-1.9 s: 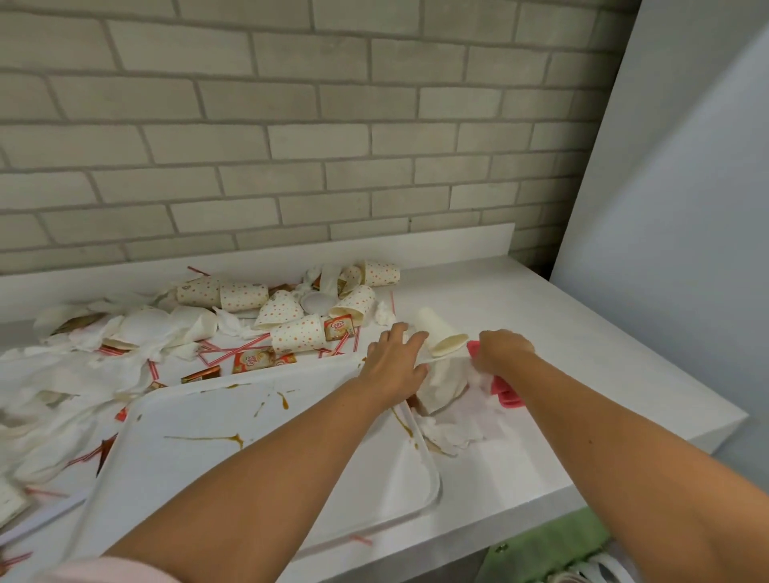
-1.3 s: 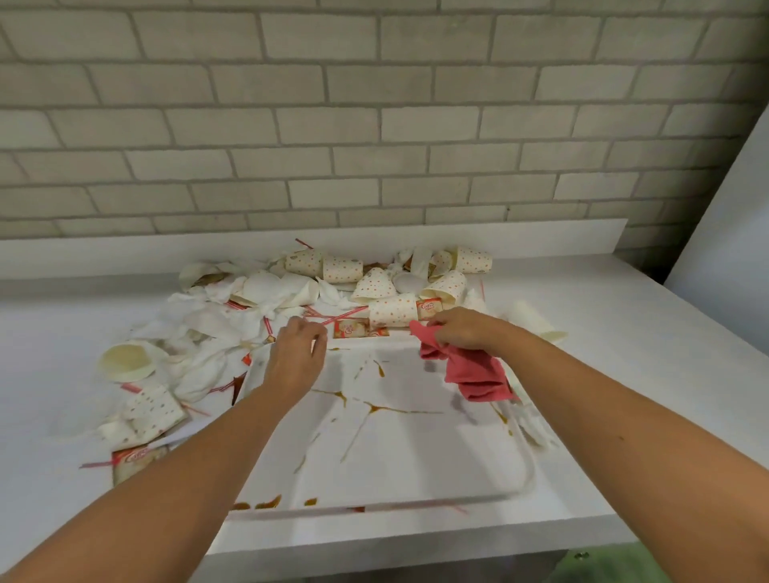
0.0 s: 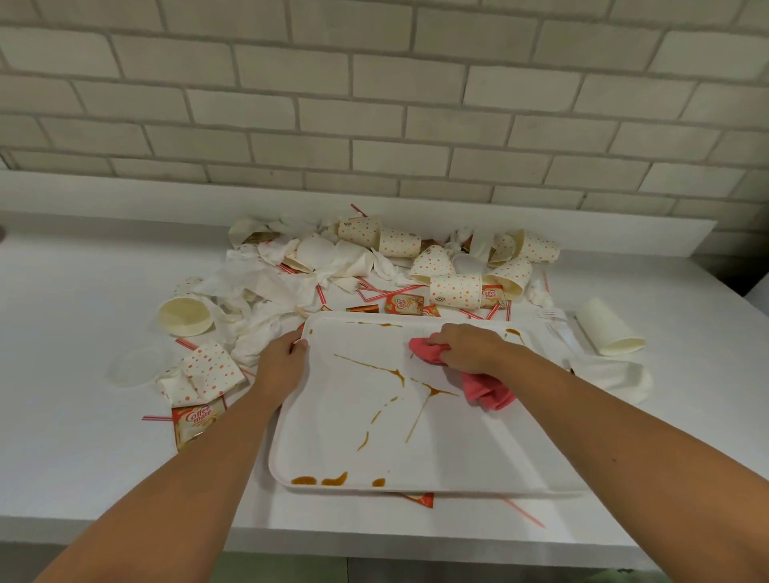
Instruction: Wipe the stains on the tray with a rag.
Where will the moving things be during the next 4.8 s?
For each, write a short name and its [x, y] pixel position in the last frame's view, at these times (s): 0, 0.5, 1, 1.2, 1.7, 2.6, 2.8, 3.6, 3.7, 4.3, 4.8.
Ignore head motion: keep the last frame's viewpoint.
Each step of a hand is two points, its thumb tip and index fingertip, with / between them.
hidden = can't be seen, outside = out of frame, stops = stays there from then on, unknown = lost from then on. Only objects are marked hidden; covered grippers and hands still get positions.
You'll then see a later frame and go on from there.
pink cleaning rag: [475, 381] [452, 377] [429, 368] [442, 362] [400, 370] [405, 358] [381, 361] [371, 359] [367, 364] [397, 375] [398, 372]
left hand: [300, 340]/[313, 336] [301, 339]/[313, 322] [302, 338]/[309, 321] stops
right hand: [441, 354]/[431, 351] [415, 352]/[414, 348] [400, 333]/[398, 326] [408, 327]/[412, 325] [375, 346]/[366, 338] [372, 330]/[367, 327] [360, 320]/[364, 316] [345, 331]/[344, 329] [331, 340]/[332, 338] [359, 354]/[349, 353] [371, 344]/[375, 353]

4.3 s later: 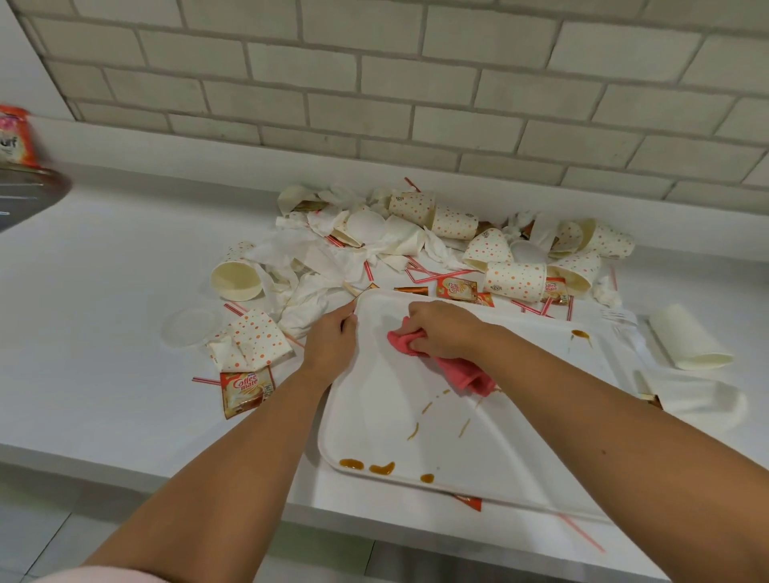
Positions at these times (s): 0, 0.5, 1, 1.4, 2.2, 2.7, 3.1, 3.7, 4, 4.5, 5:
pink cleaning rag: [452, 367] [453, 363] [463, 394] [467, 436] [469, 468] [465, 477] [394, 471] [401, 452] [423, 473] [454, 423] [430, 479]
right hand: [408, 338]/[396, 335] [421, 329]/[424, 339] [423, 365]/[404, 369] [425, 416]/[390, 419] [444, 460]/[407, 468] [416, 460]/[384, 455] [353, 444]/[333, 439] [361, 422]/[345, 416] [356, 455]/[342, 437] [410, 373]/[414, 384] [372, 455]/[353, 443]

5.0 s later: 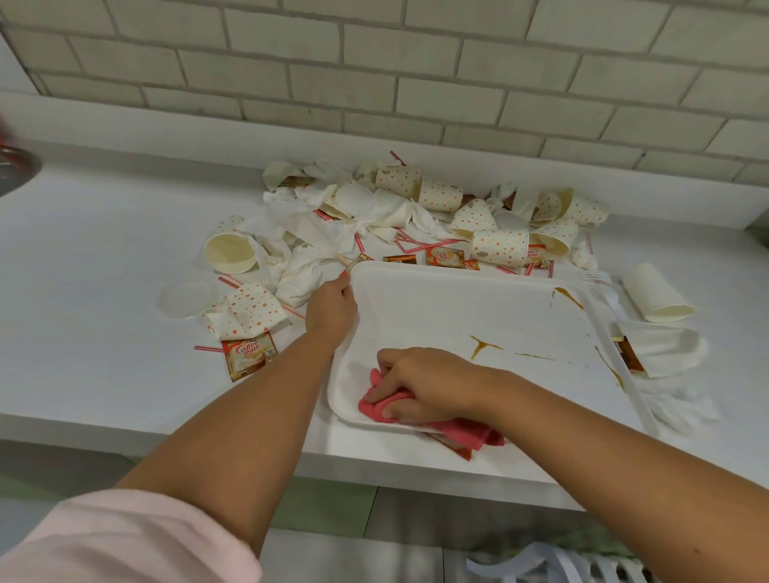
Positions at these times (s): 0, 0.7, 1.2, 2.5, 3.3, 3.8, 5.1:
pink cleaning rag: [430, 421] [459, 406] [427, 368] [441, 367] [436, 351] [471, 365] [472, 329]
white plastic tray: [481, 349] [479, 345] [479, 350] [467, 348] [466, 350] [470, 347] [465, 344]
left hand: [344, 284]/[346, 270] [342, 284]/[348, 277] [342, 279]/[346, 269] [476, 331]/[486, 320] [460, 339]/[476, 334] [497, 354]/[512, 343] [498, 303]/[506, 297]
right hand: [376, 403]/[357, 395] [409, 391]/[396, 387] [413, 304]/[423, 289] [627, 354]/[612, 364] [628, 351]/[602, 356] [631, 355]/[628, 359] [625, 352]/[619, 360]

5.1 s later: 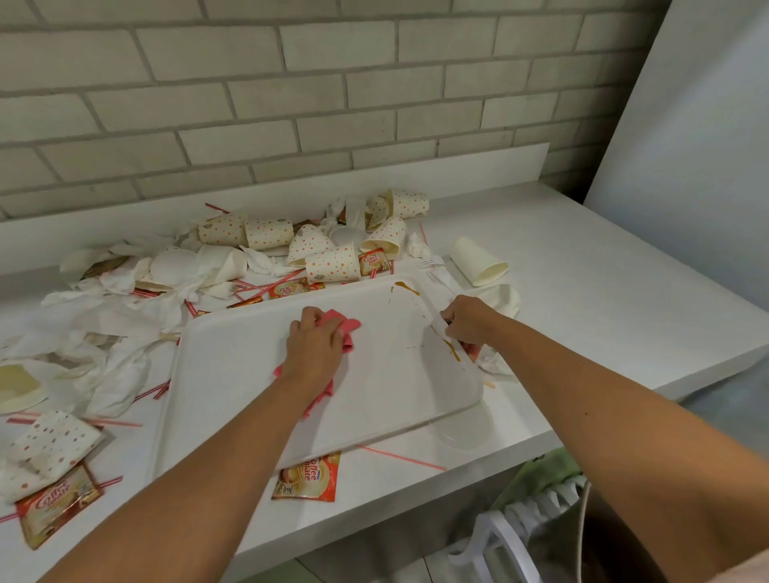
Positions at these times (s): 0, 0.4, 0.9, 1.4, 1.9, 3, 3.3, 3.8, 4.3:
pink cleaning rag: [324, 358] [374, 367] [347, 340] [407, 363] [409, 354] [387, 358] [351, 341] [393, 340] [372, 328]
white plastic tray: [322, 375] [322, 380] [323, 378] [318, 379] [317, 378] [320, 380] [321, 383] [327, 393] [326, 386]
left hand: [337, 325]/[348, 315] [397, 352]/[410, 338] [365, 308]/[365, 298] [425, 353]/[442, 343] [442, 339]/[448, 331] [401, 351]/[425, 346] [360, 303]/[362, 298] [414, 318]/[428, 307] [387, 295]/[379, 292]
right hand: [459, 325]/[454, 336] [462, 327]/[448, 335] [461, 326]/[457, 332] [460, 326]/[445, 330] [450, 331]/[446, 338] [465, 328]/[450, 335] [464, 326]/[458, 331] [464, 325]/[452, 332] [462, 327]/[444, 320]

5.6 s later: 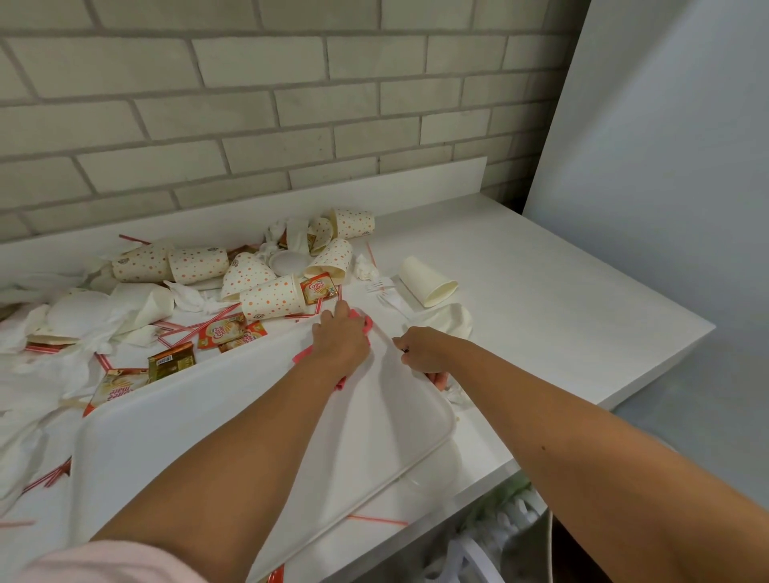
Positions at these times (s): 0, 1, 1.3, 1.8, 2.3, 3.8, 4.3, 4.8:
pink cleaning rag: [338, 350] [352, 381] [356, 394] [328, 411] [330, 415] [75, 267] [303, 236] [288, 257]
white plastic tray: [270, 433] [267, 431] [270, 430] [273, 436] [265, 437] [188, 375] [153, 366] [146, 340]
left hand: [358, 327]/[358, 312] [371, 350]/[385, 339] [357, 362]/[368, 342] [77, 448]/[89, 424] [83, 452]/[67, 478] outside outside outside
right hand: [417, 352]/[402, 357] [411, 354]/[402, 363] [408, 358]/[400, 364] [325, 365]/[358, 382] [339, 383]/[351, 349] [100, 283]/[19, 218] [306, 205]/[288, 177] [273, 234]/[274, 202]

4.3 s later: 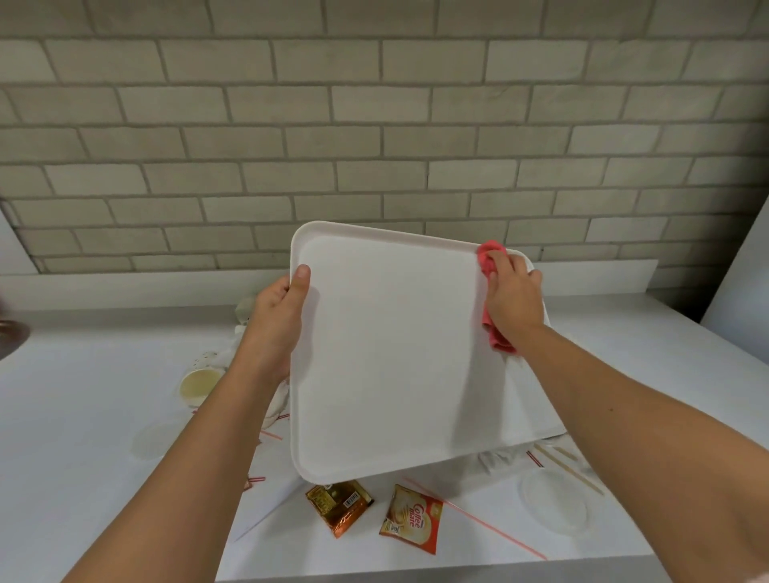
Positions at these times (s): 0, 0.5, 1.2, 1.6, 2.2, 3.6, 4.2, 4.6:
pink cleaning rag: [494, 296] [486, 307] [367, 431] [420, 392] [541, 361] [571, 363] [712, 327] outside
white plastic tray: [415, 349] [419, 332] [378, 315] [380, 298] [392, 321] [467, 282] [604, 279] [688, 304]
left hand: [304, 264]/[330, 275] [310, 259]/[333, 275] [275, 279]/[299, 282] [277, 278]/[309, 276] [275, 279]/[320, 282] [399, 252]/[422, 255] [522, 249]/[542, 260] [613, 311]/[629, 305]
right hand: [503, 274]/[491, 255] [482, 289]/[483, 269] [359, 439]/[352, 438] [416, 383]/[411, 386] [544, 312]/[544, 326] [554, 334]/[560, 336] [699, 317]/[702, 297] outside

